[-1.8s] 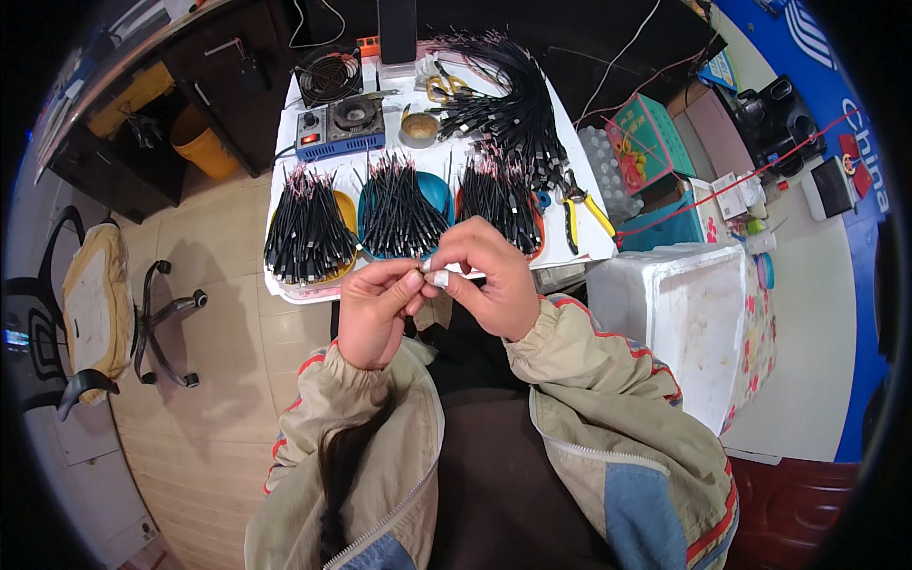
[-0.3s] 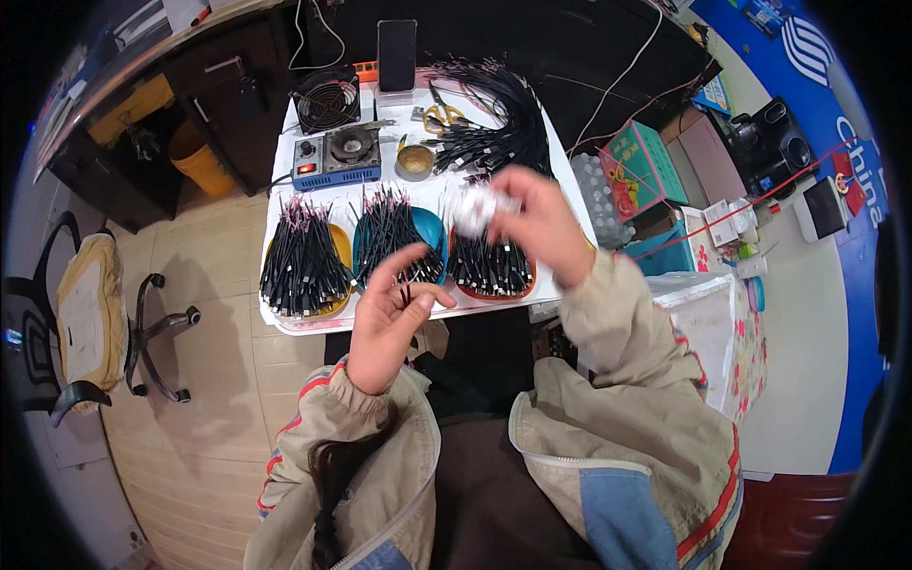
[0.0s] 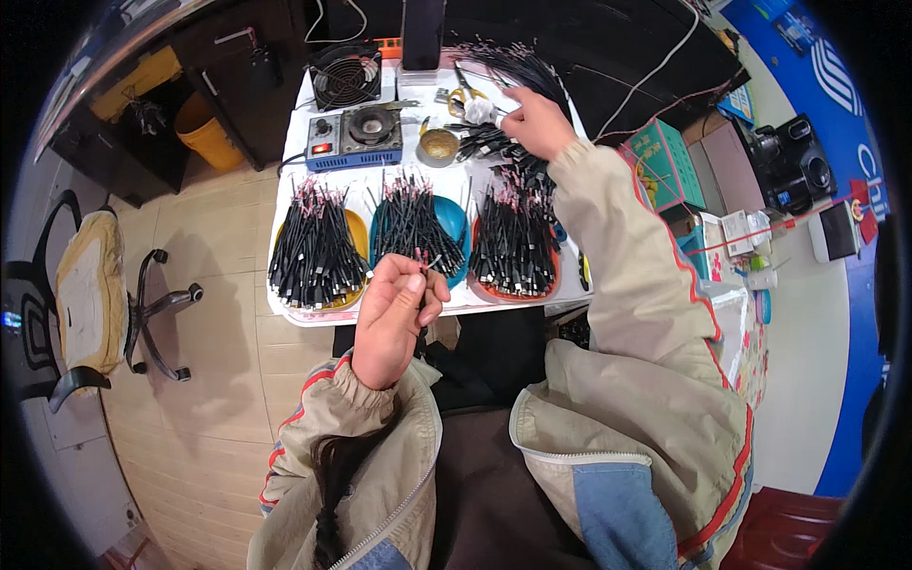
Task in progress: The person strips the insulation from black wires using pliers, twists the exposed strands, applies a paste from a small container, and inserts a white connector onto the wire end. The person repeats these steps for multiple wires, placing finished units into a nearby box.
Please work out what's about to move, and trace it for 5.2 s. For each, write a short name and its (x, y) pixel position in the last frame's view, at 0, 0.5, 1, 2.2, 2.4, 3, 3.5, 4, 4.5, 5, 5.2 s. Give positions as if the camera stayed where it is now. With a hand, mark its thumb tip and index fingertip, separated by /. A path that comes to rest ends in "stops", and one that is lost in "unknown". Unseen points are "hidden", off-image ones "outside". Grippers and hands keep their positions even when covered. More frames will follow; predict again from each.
bunch of short black cables: (423, 306) (454, 319) (462, 340) (360, 284) (363, 285) (396, 320) (466, 322) (473, 325) (483, 330) stops
small clear plastic bag: (477, 110) (443, 109) stops
short black cable: hidden hidden hidden (469, 214) (451, 217) (495, 227) (470, 325) (476, 328) (486, 327) (487, 332) (489, 334)
left hand: (416, 277)/(422, 268) (442, 310)/(446, 310) (454, 336)/(458, 330) (351, 283)/(366, 278) (355, 284)/(370, 279) (383, 287)/(396, 282) (461, 290)/(472, 281) (473, 303)/(486, 295) (483, 318)/(491, 313) (481, 327)/(491, 327) (479, 332)/(491, 336)
right hand: (502, 122)/(509, 95) (469, 302)/(458, 291) (483, 319)/(473, 309) (475, 183)/(480, 187) (451, 199)/(461, 204) (494, 215)/(505, 212) (476, 327)/(488, 323) (479, 342)/(493, 333) (507, 312)/(505, 299) (504, 320)/(504, 313) (507, 322)/(501, 316)

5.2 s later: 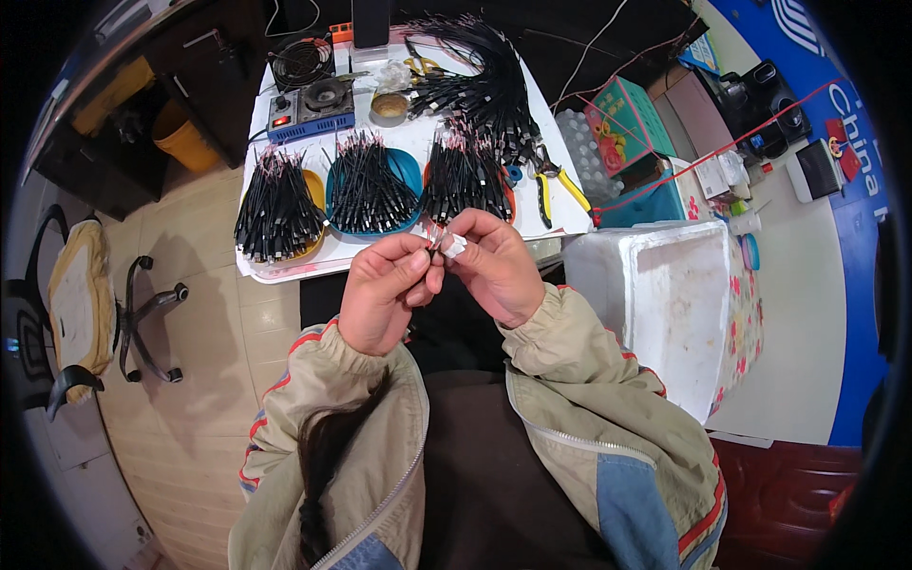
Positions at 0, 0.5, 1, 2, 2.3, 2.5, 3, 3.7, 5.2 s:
bunch of short black cables: (432, 256) (437, 262) (420, 250) (405, 249) (418, 247) (406, 219) (379, 253) (419, 248) (431, 275)
short black cable: (435, 254) (438, 259) (423, 247) (407, 246) (421, 250) (410, 222) (383, 251) (420, 247) (433, 274)
long black USB cable: hidden hidden (525, 133) (530, 130) (552, 134) (407, 235) (384, 249) (420, 251) (431, 277)
left hand: (423, 251)/(437, 256) (431, 265)/(449, 261) (419, 251)/(434, 250) (404, 245)/(420, 248) (414, 217)/(432, 217) (395, 161)/(415, 163) (369, 260)/(389, 254) (417, 248)/(427, 237) (424, 276)/(444, 279)
right hand: (451, 239)/(446, 236) (458, 246)/(447, 236) (510, 108)/(515, 115) (520, 103)/(529, 104) (531, 74)/(536, 79) (430, 278)/(437, 268) (409, 190)/(396, 181) (434, 244)/(437, 232) (441, 255)/(430, 254)

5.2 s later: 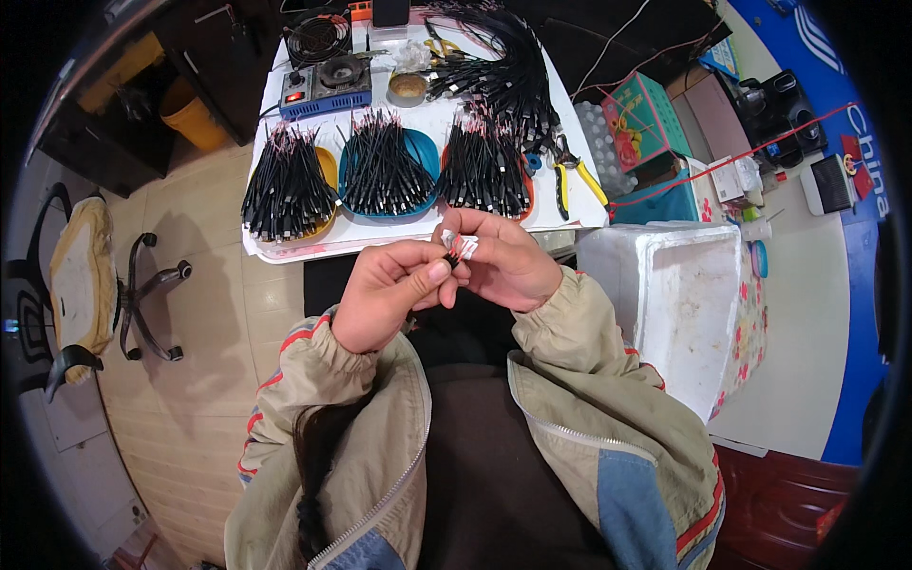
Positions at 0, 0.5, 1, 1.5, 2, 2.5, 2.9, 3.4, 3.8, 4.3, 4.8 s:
bunch of short black cables: (449, 262) (446, 259) (437, 256) (434, 260) (428, 269) (438, 281) (436, 275) (445, 287) (436, 294) (404, 281) (429, 290)
short black cable: (450, 261) (448, 257) (439, 254) (435, 260) (429, 268) (438, 281) (438, 275) (445, 287) (438, 294) (405, 281) (430, 290)
long black USB cable: (449, 264) (447, 260) (437, 257) (434, 261) (428, 270) (437, 282) (437, 276) (443, 289) (436, 295) (403, 282) (429, 291)
left hand: (442, 262)/(462, 266) (437, 261)/(458, 262) (432, 260)/(447, 260) (430, 260)/(444, 266) (417, 272)/(428, 280) (430, 293)/(428, 281) (426, 285)/(429, 274) (438, 298)/(442, 287) (429, 300)/(439, 290) (393, 283)/(402, 271) (417, 291)/(428, 281)
right hand: (461, 242)/(449, 240) (454, 242)/(444, 229) (444, 238)/(442, 222) (436, 241)/(445, 246) (466, 271)/(458, 244) (464, 286)/(459, 274) (468, 275)/(466, 261) (466, 289)/(468, 269) (473, 291)/(467, 275) (501, 247)/(499, 238) (454, 291)/(450, 276)

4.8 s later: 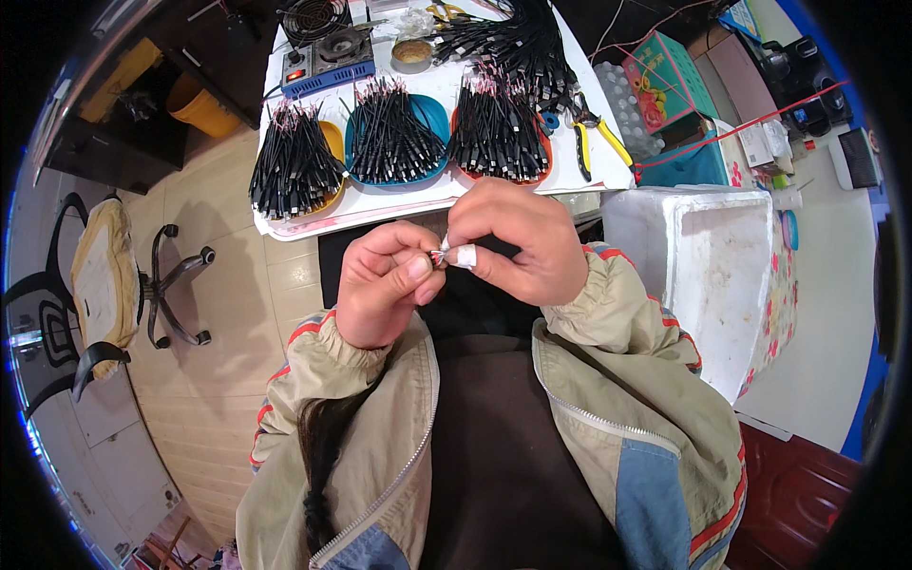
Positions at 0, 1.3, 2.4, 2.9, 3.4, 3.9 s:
bunch of short black cables: (435, 258) (445, 258) (449, 266) (454, 172) (406, 58) hidden
short black cable: (436, 258) (446, 258) (451, 266) (455, 172) hidden hidden
long black USB cable: (435, 259) (445, 260) (449, 268) (452, 175) (352, 205) (346, 219)
left hand: (422, 260)/(434, 249) (435, 259)/(446, 249) (439, 272)/(451, 260) (447, 170)/(460, 158) (409, 59)/(409, 54) (410, 70)/(406, 69)
right hand: (462, 258)/(456, 242) (472, 263)/(473, 250) (478, 263)/(471, 236) (485, 166)/(482, 143) (504, 134)/(489, 132) (499, 139)/(488, 139)

